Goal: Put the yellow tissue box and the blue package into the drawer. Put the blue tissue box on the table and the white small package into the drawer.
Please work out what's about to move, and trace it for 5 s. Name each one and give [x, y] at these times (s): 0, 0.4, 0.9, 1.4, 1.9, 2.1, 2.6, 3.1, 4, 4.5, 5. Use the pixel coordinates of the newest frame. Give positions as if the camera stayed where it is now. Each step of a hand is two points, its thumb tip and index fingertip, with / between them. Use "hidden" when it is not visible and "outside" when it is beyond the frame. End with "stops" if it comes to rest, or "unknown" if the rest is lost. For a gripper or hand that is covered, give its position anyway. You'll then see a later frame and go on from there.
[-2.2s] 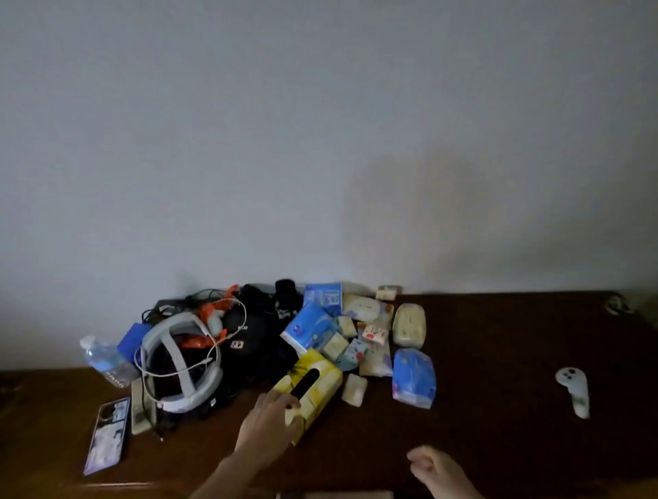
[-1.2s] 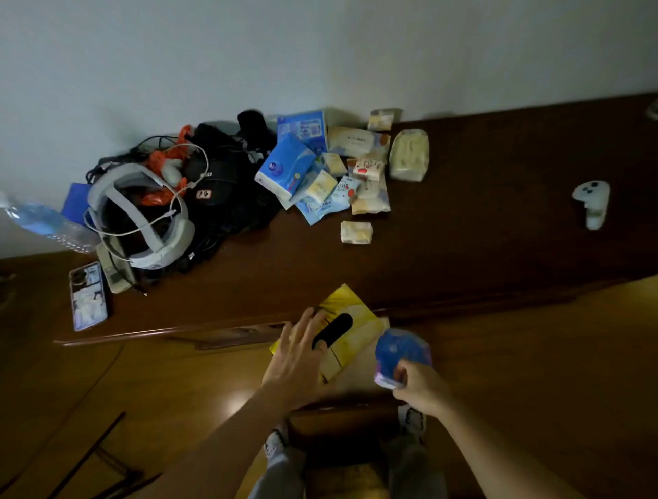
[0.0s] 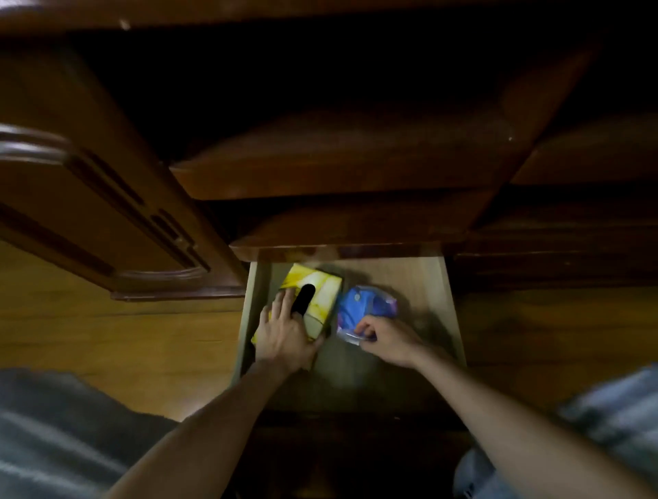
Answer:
yellow tissue box: [303, 301] [303, 338] [285, 348] [282, 350] [283, 349] [273, 353] stops
soft blue plastic package: [364, 312] [358, 345] [347, 351] [357, 351] [337, 377] [335, 386] hidden hidden hidden hidden hidden
left hand: [325, 332]/[295, 318] [307, 367]/[287, 363] [296, 381]/[266, 385] [288, 387]/[280, 381] [281, 367]/[279, 361] [277, 290]/[284, 280] outside outside outside outside outside
right hand: [361, 344]/[358, 335] [362, 352]/[354, 349] [360, 354]/[357, 317] [350, 354]/[361, 316] [352, 368]/[363, 326] [355, 299]/[349, 279] outside outside outside outside outside

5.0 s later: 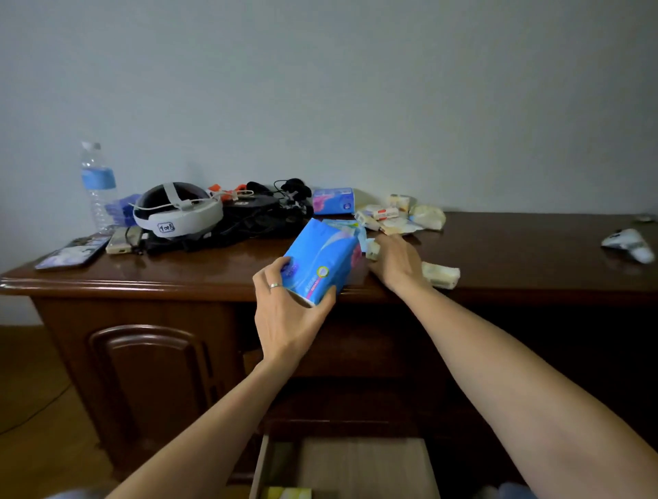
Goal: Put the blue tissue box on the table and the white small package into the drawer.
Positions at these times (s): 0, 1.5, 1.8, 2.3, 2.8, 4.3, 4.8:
soft blue plastic package: hidden outside [405, 475] [391, 498] outside outside outside
blue rectangular tissue pack: [320, 261] outside [339, 490] outside outside outside outside
pale yellow pocket tissue pack: [373, 250] hidden outside outside outside [428, 476] outside
light blue cartoon pocket tissue pack: outside outside outside outside outside [434, 484] outside
left hand: [332, 289]/[292, 259] outside/[270, 491] outside/[320, 475] outside outside outside outside
right hand: [370, 259]/[375, 247] outside [419, 474]/[435, 477] [402, 496]/[411, 487] outside/[403, 496] [426, 493]/[436, 475] outside/[387, 495]

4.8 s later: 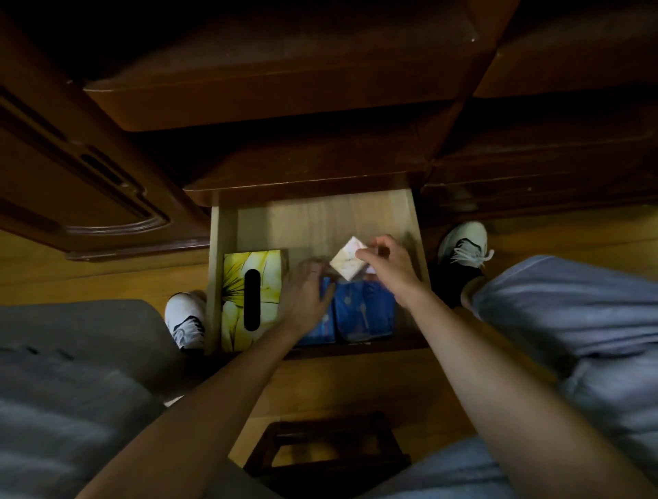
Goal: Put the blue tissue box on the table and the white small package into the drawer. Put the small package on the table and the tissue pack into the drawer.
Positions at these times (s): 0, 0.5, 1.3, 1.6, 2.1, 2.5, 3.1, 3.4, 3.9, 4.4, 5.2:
pale yellow pocket tissue pack: [350, 258] [301, 258] [303, 230] [321, 260] [317, 262] [297, 293] [297, 293] [297, 293] [297, 293] [297, 293] hidden
light blue cartoon pocket tissue pack: [370, 268] [307, 272] [296, 264] [296, 264] [296, 264] [296, 264] [296, 264] [296, 264] [296, 264] [296, 264] hidden
pale yellow pocket tissue pack: hidden hidden hidden hidden hidden outside outside outside outside [350, 57] [324, 261]
pale yellow pocket tissue pack: hidden hidden hidden hidden hidden outside outside outside outside [211, 57] [303, 259]
left hand: [334, 283]/[330, 265] [264, 303]/[255, 274] [270, 292]/[259, 268] [269, 292]/[260, 268] [273, 295]/[258, 264] [227, 116]/[240, 101] outside outside outside [224, 50]/outside [299, 254]/[305, 241]
right hand: [356, 254]/[364, 249] [313, 251]/[314, 255] [315, 226]/[324, 233] [327, 245]/[326, 244] [318, 259]/[324, 242] [300, 115]/[281, 108] outside outside outside [351, 75]/outside [325, 260]/[327, 247]

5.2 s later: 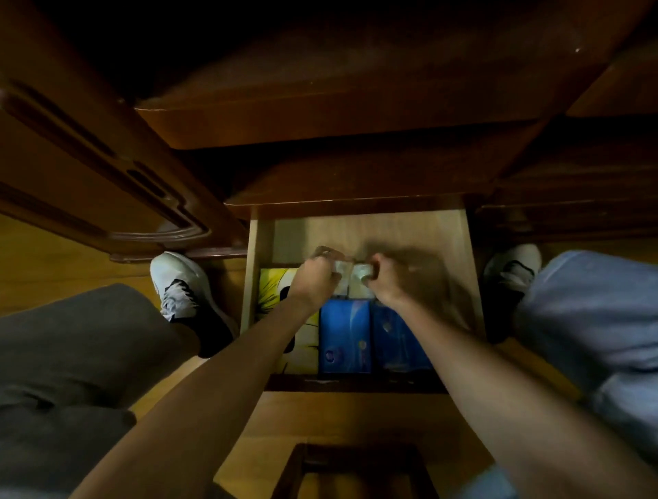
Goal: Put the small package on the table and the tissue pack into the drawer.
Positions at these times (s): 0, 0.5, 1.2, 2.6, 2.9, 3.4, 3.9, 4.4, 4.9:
pink and red cartoon pocket tissue pack: outside outside outside hidden hidden [364, 239] [341, 277] [329, 279] [329, 279]
small teal and white wipes packet: outside outside outside hidden hidden [286, 258] [278, 293] [280, 295] [283, 296]
left hand: [336, 273]/[343, 260] [334, 279]/[342, 257] outside unknown
right hand: [362, 280]/[365, 265] [358, 286]/[359, 271] outside unknown

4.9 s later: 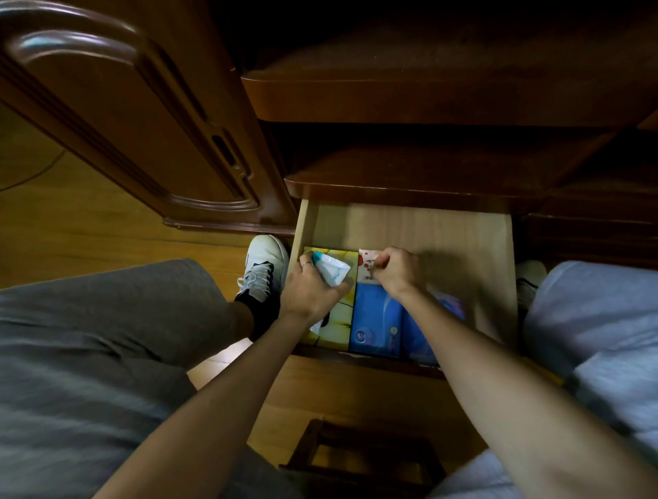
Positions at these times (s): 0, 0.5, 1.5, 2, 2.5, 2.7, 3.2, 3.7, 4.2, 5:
small teal and white wipes packet: [330, 271] [336, 306] [332, 301] stops
light blue wet wipes pack: hidden hidden outside hidden hidden hidden [513, 218] [342, 272] [388, 246] [365, 212]
beige wet wipes pack: hidden hidden outside outside hidden outside [502, 239] [446, 342] [434, 306] [426, 269]
left hand: [352, 278]/[309, 253] [340, 275]/[317, 260] outside outside outside [458, 108]/outside [413, 217]/[406, 197] [345, 272]/[339, 263] [374, 254]/[363, 256] [328, 268]/[319, 246]
right hand: [371, 270]/[375, 263] [386, 254]/[386, 255] outside outside unknown

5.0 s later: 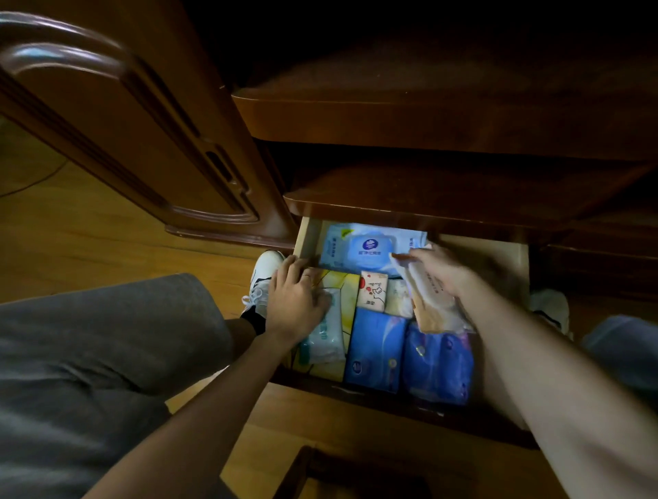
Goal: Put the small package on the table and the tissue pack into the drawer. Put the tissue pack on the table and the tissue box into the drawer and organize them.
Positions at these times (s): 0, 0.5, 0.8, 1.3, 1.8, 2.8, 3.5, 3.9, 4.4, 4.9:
small teal and white wipes packet: [324, 331] [324, 331] [324, 331] [324, 331] [324, 331] [347, 246] [343, 265] [343, 265] hidden hidden
beige wet wipes pack: [432, 296] [428, 287] [380, 269] [386, 244] [362, 251] [390, 243] [390, 243] [390, 243] hidden hidden
left hand: [325, 291]/[317, 267] [375, 283]/[357, 283] [363, 283]/[346, 273] [299, 261]/[289, 244] [291, 293]/[286, 251] [290, 286]/[295, 297] [309, 256]/[315, 226] unknown
right hand: [402, 253]/[411, 262] [439, 232]/[430, 253] [416, 258]/[414, 257] [398, 256]/[407, 256] [375, 255]/[397, 256] [367, 246]/[373, 253] [416, 271]/[412, 261] unknown

